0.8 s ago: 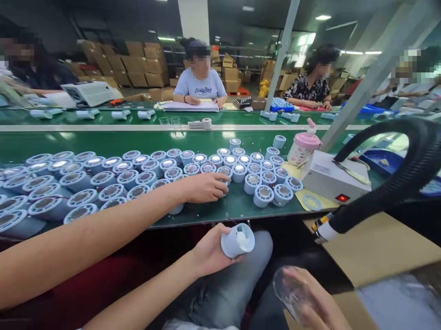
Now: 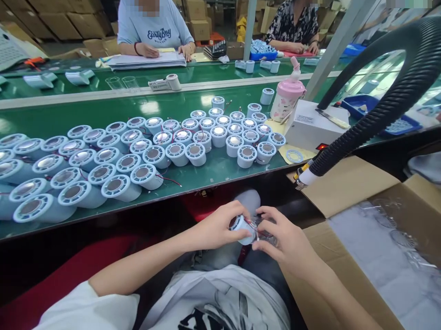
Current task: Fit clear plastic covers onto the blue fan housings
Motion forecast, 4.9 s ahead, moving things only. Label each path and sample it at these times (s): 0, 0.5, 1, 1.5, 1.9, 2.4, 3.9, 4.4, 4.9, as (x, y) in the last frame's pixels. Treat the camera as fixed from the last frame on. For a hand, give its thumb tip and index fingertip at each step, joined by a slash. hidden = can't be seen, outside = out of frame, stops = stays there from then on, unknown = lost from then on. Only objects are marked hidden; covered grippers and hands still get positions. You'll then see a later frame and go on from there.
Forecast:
blue fan housing: (243, 229) (252, 232) (253, 228) (257, 235) (259, 236) (258, 230) (31, 155) stops
clear plastic cover: (263, 231) (260, 239) (265, 232) (262, 236) (263, 237) (267, 234) (39, 154) stops
blue fan housing: (147, 176) (147, 176) (147, 176) (147, 176) (147, 176) (147, 176) (147, 176) (147, 182) (194, 215)
left hand: (253, 236)/(252, 225) (253, 259)/(262, 219) (252, 247)/(259, 212) (252, 263)/(266, 216) (251, 264)/(267, 217) (253, 254)/(264, 213) (54, 154)/(23, 142) (170, 173)/(150, 175) (199, 201)/(210, 200)
right hand: (258, 239)/(260, 239) (268, 227)/(269, 242) (266, 247)/(262, 228) (273, 249)/(269, 225) (275, 236)/(270, 224) (283, 228)/(275, 221) unknown

